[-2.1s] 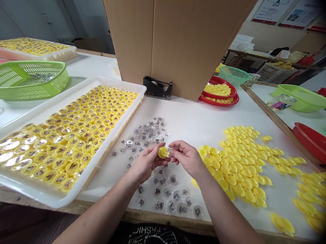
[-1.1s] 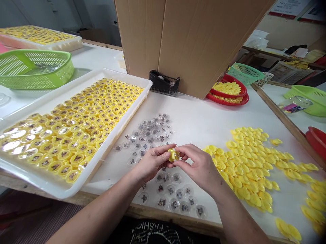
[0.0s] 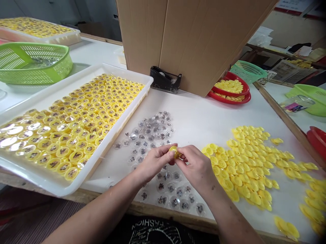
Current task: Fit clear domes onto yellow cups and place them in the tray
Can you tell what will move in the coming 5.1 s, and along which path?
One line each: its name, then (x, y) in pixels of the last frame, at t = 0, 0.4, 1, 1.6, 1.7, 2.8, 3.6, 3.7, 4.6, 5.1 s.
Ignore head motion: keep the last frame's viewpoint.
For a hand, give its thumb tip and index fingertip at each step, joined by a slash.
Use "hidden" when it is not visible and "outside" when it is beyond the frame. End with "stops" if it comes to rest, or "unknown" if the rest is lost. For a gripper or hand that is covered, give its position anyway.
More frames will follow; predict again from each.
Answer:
yellow plastic cup: (174, 152) (175, 152) (167, 150) hidden hidden hidden hidden hidden hidden hidden
clear printed dome: (176, 154) (175, 154) (168, 152) hidden hidden hidden hidden hidden hidden hidden
yellow plastic cup: hidden hidden hidden hidden hidden (203, 161) (196, 160) (193, 157) (185, 160) (184, 160)
left hand: (177, 154)/(180, 147) (178, 156)/(176, 150) (165, 150)/(167, 139) (99, 130)/(105, 126) (99, 128)/(104, 125) (200, 167)/(201, 159) (194, 163)/(196, 159) (192, 161)/(192, 156) (193, 171)/(188, 155) (195, 172)/(187, 155)
right hand: (178, 155)/(174, 154) (178, 156)/(178, 150) (178, 156)/(176, 146) (188, 150)/(186, 147) (187, 150)/(184, 150) (237, 156)/(234, 150) (222, 157)/(219, 152) (219, 158)/(216, 154) (191, 168)/(190, 157) (191, 171)/(192, 161)

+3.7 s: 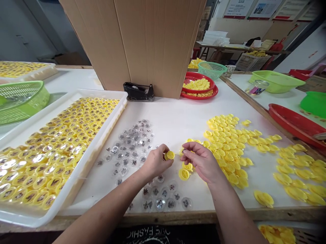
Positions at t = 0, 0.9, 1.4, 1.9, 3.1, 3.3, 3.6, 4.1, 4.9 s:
yellow plastic cup: (170, 155) (156, 160) (156, 160) (157, 162) (155, 160) stops
clear printed dome: hidden (164, 159) (163, 163) (162, 162) (158, 160) (158, 161) (157, 161) (157, 162) (154, 162)
left hand: (170, 160)/(170, 155) (162, 168)/(160, 155) (165, 168)/(160, 155) (158, 162)/(159, 157) (156, 160)/(157, 155) (156, 160)/(158, 156) (156, 161)/(158, 155) (156, 160)/(158, 156) (156, 164)/(155, 159)
right hand: (184, 150)/(184, 147) (162, 165)/(160, 156) (163, 168)/(163, 159) (158, 169)/(165, 167) (160, 165)/(156, 158) (160, 165)/(156, 159) (160, 165)/(154, 158) (159, 164)/(152, 159) (158, 165)/(157, 156)

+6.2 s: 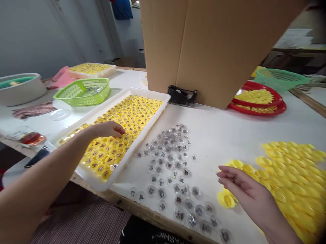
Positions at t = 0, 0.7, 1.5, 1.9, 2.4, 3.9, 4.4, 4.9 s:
yellow plastic cup: (227, 199) (224, 199) (155, 148) (160, 151) (163, 155) (184, 167) (184, 167) (187, 172)
clear printed dome: hidden hidden hidden hidden hidden (186, 165) (187, 167) (190, 172)
left hand: (121, 137)/(125, 134) (187, 170)/(190, 170) (150, 144)/(158, 143) (157, 148)/(162, 146) (160, 150)/(165, 148) (182, 165)/(186, 157) (184, 168)/(184, 160) (187, 173)/(186, 165)
right hand: (220, 180)/(219, 171) (229, 202)/(218, 197) (179, 176)/(176, 179) (180, 177)/(179, 180) (179, 180)/(181, 180) (190, 163)/(181, 158) (188, 172)/(184, 163) (189, 178)/(188, 170)

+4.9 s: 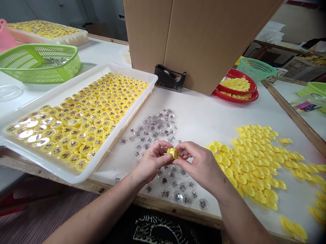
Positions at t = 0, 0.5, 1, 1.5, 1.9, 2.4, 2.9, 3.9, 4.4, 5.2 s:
yellow plastic cup: (173, 155) (174, 154) (174, 155) (171, 155) (171, 153) (173, 153) (174, 155) (98, 117) hidden hidden
yellow plastic cup: hidden hidden hidden hidden hidden hidden hidden hidden (212, 153) (165, 142)
left hand: (174, 155)/(172, 148) (174, 156)/(175, 148) (175, 156)/(175, 149) (173, 153)/(174, 148) (173, 153)/(172, 154) (175, 158)/(174, 150) (176, 160)/(175, 154) (94, 120)/(100, 118) unknown
right hand: (175, 160)/(174, 152) (177, 160)/(175, 154) (177, 159)/(175, 155) (174, 158)/(171, 156) (175, 157)/(172, 157) (177, 160)/(177, 154) (177, 160)/(177, 157) (195, 153)/(195, 147) (215, 158)/(214, 156) (177, 153)/(178, 148)

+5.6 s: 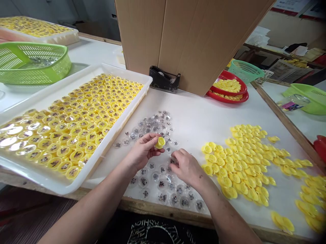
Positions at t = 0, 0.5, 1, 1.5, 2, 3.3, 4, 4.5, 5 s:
yellow plastic cup: (160, 142) (169, 154) (172, 152) (174, 152) (174, 156) (169, 156) (56, 107) hidden hidden
clear printed dome: (172, 161) (172, 153) (175, 151) (177, 152) (176, 155) (172, 157) hidden hidden hidden
left hand: (160, 138)/(160, 137) (171, 149)/(171, 149) (171, 152)/(172, 146) (172, 155)/(173, 146) (173, 158)/(174, 149) (175, 159)/(172, 155) (63, 109)/(66, 106) (71, 121)/(78, 119) (132, 128)/(135, 121)
right hand: (174, 163)/(172, 160) (179, 158)/(172, 150) (175, 157)/(173, 149) (177, 157)/(176, 150) (176, 160)/(175, 154) (176, 161)/(175, 156) unknown

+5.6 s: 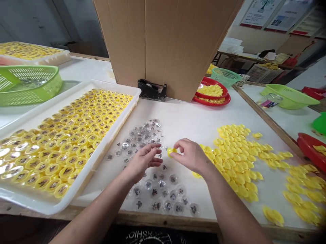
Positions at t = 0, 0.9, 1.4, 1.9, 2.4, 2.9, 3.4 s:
yellow plastic cup: (172, 152) (158, 155) (156, 155) (161, 159) stops
clear printed dome: hidden (164, 152) (158, 154) (164, 158) stops
left hand: (157, 149)/(161, 147) (154, 151)/(158, 148) (154, 151)/(158, 149) (159, 157)/(161, 153) stops
right hand: (174, 153)/(176, 151) (165, 151)/(166, 146) (164, 157)/(157, 150) (165, 162)/(160, 155) stops

